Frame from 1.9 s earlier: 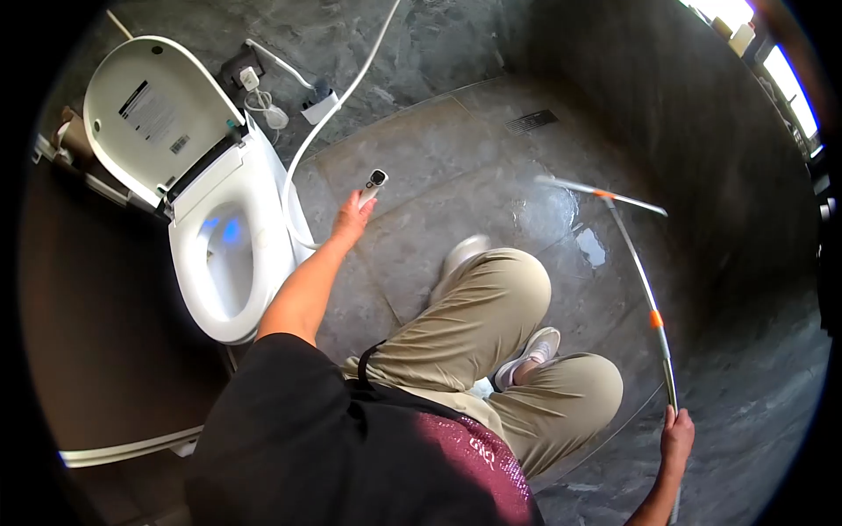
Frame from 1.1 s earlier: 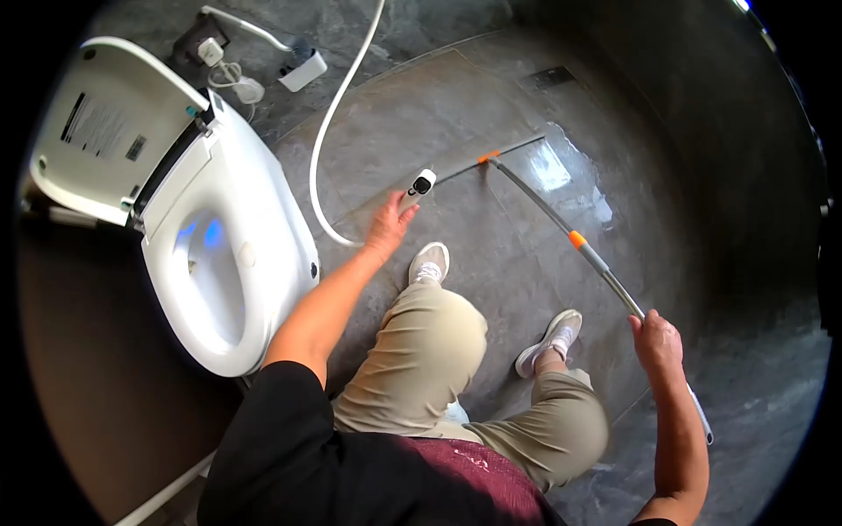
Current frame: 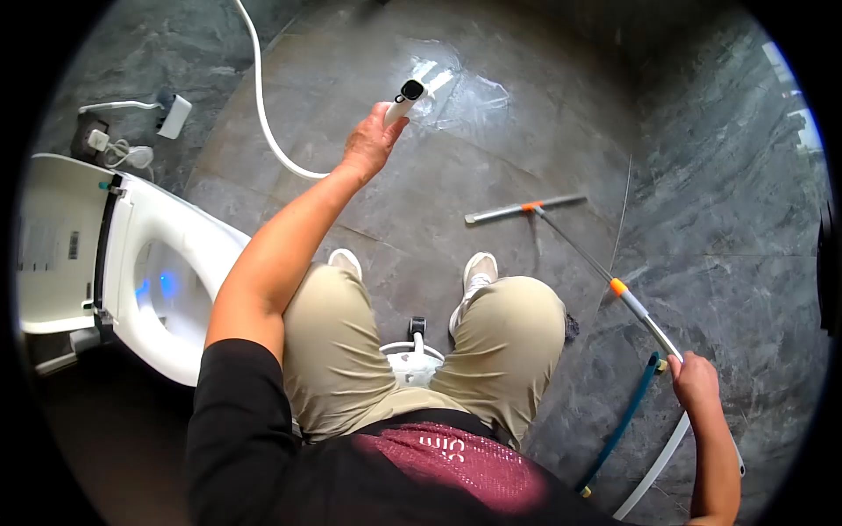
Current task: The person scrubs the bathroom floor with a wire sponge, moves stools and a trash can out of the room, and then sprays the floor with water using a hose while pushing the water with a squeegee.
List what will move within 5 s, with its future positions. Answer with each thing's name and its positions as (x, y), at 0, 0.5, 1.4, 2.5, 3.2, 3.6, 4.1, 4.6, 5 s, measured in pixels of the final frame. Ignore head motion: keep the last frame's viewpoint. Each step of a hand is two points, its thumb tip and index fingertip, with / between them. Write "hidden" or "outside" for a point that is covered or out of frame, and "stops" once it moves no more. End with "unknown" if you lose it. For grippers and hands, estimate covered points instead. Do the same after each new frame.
white handheld sprayer with hose: (404, 100) (413, 119) (355, 147) (299, 176) (347, 261) (437, 254) (509, 230) (513, 238) (542, 252)
long-handled squeegee with orange fittings: (616, 285) (609, 262) (564, 297) (535, 279) (511, 277) (568, 414) (569, 257) (587, 392) (603, 250)
left hand: (407, 122)/(395, 110) (411, 134)/(401, 124) (354, 165)/(345, 154) (300, 194)/(291, 185) (343, 283)/(328, 260) (428, 278)/(412, 252) (498, 250)/(489, 230) (500, 255)/(497, 235) (525, 265)/(528, 245)
right hand: (674, 358)/(687, 368) (653, 322)/(667, 331) (614, 382)/(628, 389) (590, 356)/(606, 361) (557, 388)/(575, 390) (585, 499)/(592, 508) (599, 346)/(605, 356) (595, 463)/(594, 474) (615, 318)/(616, 331)

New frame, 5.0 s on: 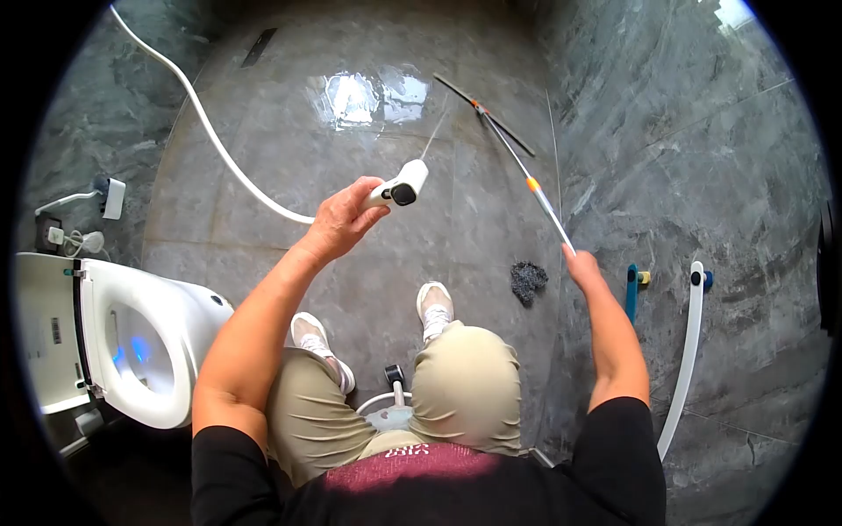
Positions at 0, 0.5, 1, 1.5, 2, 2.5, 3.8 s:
white handheld sprayer with hose: (399, 189) (373, 180) (369, 193) (366, 176) (389, 148) (412, 181) (496, 300)
long-handled squeegee with orange fittings: (533, 185) (596, 271) (546, 329) (512, 174) (505, 231) stops
left hand: (385, 209)/(381, 188) (365, 201)/(361, 183) (359, 214)/(354, 195) (356, 197)/(351, 181) (374, 168)/(372, 152) (407, 198)/(397, 171) (484, 312)/(475, 291)
right hand: (563, 246)/(573, 261) (611, 357)/(602, 377) (560, 415)/(548, 426) (535, 237)/(527, 258) (533, 363)/(529, 358) outside outside

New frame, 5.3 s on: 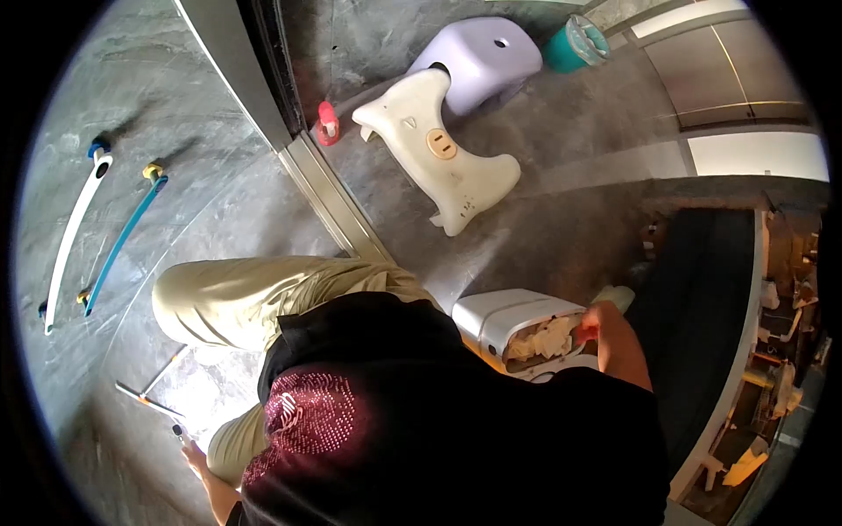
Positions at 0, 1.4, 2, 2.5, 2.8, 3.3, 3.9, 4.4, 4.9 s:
white handheld sprayer with hose: (182, 435) (180, 465) (206, 500) (198, 496) (195, 506) (203, 491) (228, 492) (246, 495) (273, 503)
long-handled squeegee with orange fittings: (176, 359) (176, 359) (176, 359) (169, 378) (151, 359) (168, 326) (166, 384) (184, 370) (195, 449)
left hand: (186, 440)/(181, 443) (192, 475)/(189, 473) (215, 502)/(210, 506) (203, 498)/(201, 501) (201, 508)/(200, 512) (213, 496)/(209, 500) (238, 497)/(236, 500) (256, 500)/(254, 502) (285, 506)/(282, 509)
right hand: (569, 329)/(571, 336) (467, 319)/(472, 332) (177, 333)/(177, 326) (181, 380)/(183, 372) (148, 357)/(149, 348) (177, 321)/(177, 310) (156, 385)/(155, 372) (164, 368)/(156, 358) (177, 456)/(169, 443)

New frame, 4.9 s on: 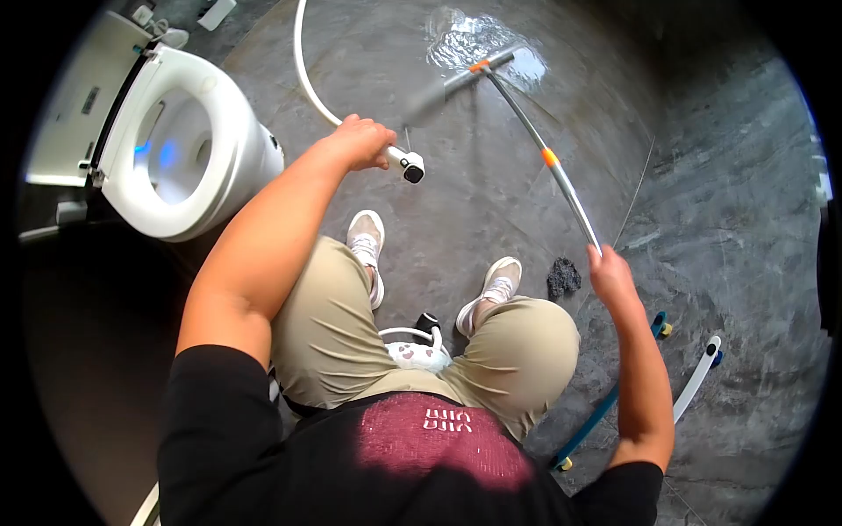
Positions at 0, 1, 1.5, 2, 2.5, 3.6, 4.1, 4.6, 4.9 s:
white handheld sprayer with hose: (405, 163) (328, 166) (329, 174) (318, 174) (315, 161) (327, 157) (365, 138) (401, 140) (410, 133)
long-handled squeegee with orange fittings: (549, 158) (520, 225) (521, 153) (445, 156) (428, 72) (481, 68) (565, 173) (550, 193) (568, 161)
left hand: (381, 169)/(385, 151) (307, 170)/(316, 154) (306, 178)/(314, 162) (296, 177)/(304, 161) (294, 166)/(300, 152) (307, 161)/(309, 149) (344, 145)/(346, 131) (378, 146)/(382, 131) (388, 138)/(391, 124)
right hand: (592, 248)/(599, 260) (559, 322)/(576, 327) (598, 247)/(623, 259) (510, 236)/(530, 237) (509, 109)/(530, 114) (571, 91)/(600, 102) (652, 234)/(671, 249) (607, 270)/(622, 282) (631, 221)/(647, 237)

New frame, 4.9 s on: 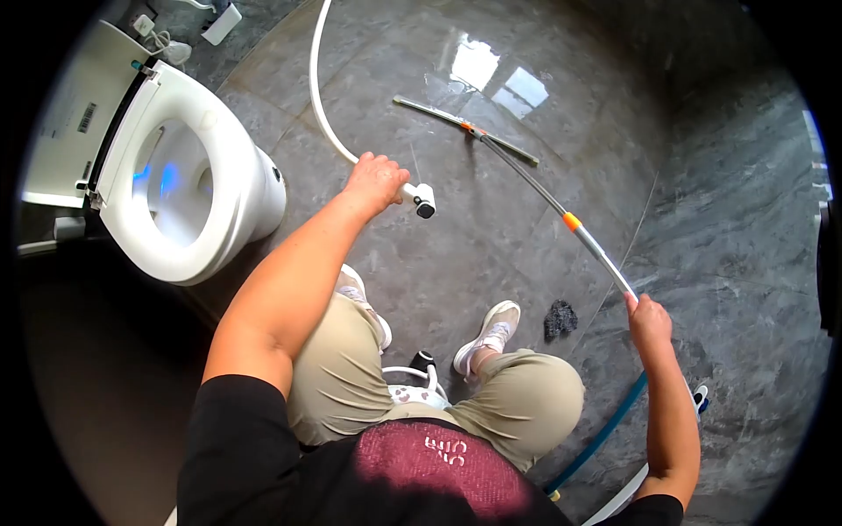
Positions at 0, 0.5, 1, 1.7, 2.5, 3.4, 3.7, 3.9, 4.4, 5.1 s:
white handheld sprayer with hose: (418, 197) (425, 220) (386, 291) (284, 281) (261, 329) (227, 363) (216, 366) stops
long-handled squeegee with orange fittings: (572, 222) (566, 154) (529, 300) (465, 348) (423, 405) (276, 441) (206, 416) (189, 396) (217, 387) (210, 377)
left hand: (396, 201)/(399, 187) (399, 222)/(403, 210) (358, 284)/(365, 279) (296, 307)/(294, 300) (265, 331)/(254, 326) (233, 366)/(222, 355) (223, 374)/(213, 362) (221, 377)/(210, 363) stops
right hand: (628, 297)/(642, 310) (579, 172)/(587, 195) (607, 387)/(613, 400) (554, 417)/(556, 431) (532, 467)/(550, 464) (379, 511)/(384, 503) (272, 447)/(282, 439) (250, 419)/(259, 410) (282, 423)/(300, 417) (267, 408)/(290, 400)

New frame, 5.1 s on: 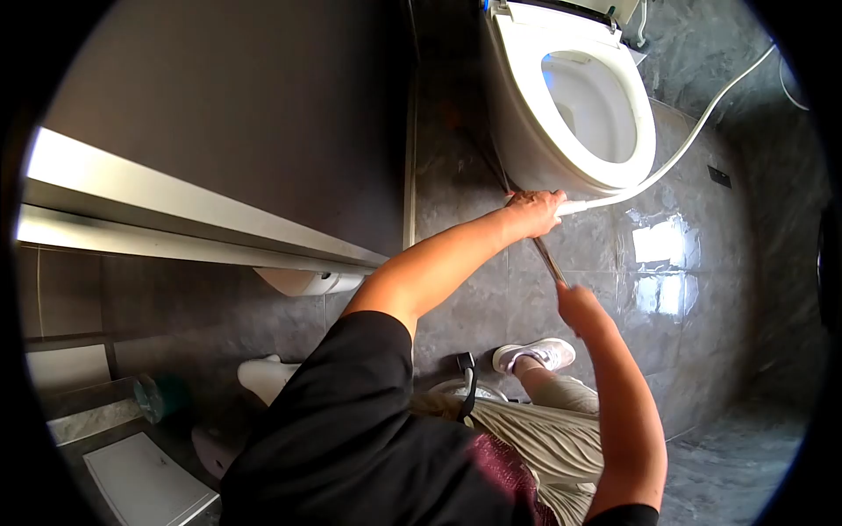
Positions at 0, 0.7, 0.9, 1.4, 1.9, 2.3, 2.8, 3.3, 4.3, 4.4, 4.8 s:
white handheld sprayer with hose: (555, 210) (558, 201) (551, 203) (556, 214) (559, 246) (564, 238) (559, 238) (564, 239) (555, 225) (556, 223) (509, 190)
long-handled squeegee with orange fittings: (516, 205) (525, 245) (556, 279) (593, 346) (636, 359) (578, 306) (668, 365) (589, 262) (571, 231) (527, 178) (537, 216)
left hand: (559, 221)/(558, 201) (566, 215)/(561, 201) (577, 213)/(573, 199) (578, 224)/(576, 207) (580, 247)/(568, 232) (594, 236)/(583, 231) (588, 237)/(576, 231) (591, 236)/(581, 232) (576, 229)/(565, 215) (576, 230)/(564, 215) (533, 182)/(522, 177)
right hand: (555, 283)/(564, 298) (584, 328)/(595, 342) (609, 360)/(620, 369) (658, 420)/(670, 423) (686, 430)/(695, 434) (634, 372)/(646, 379) (713, 434)/(720, 436) (633, 334)/(642, 340) (608, 316)/(611, 318) (553, 270)/(550, 270) (574, 311)/(576, 312)

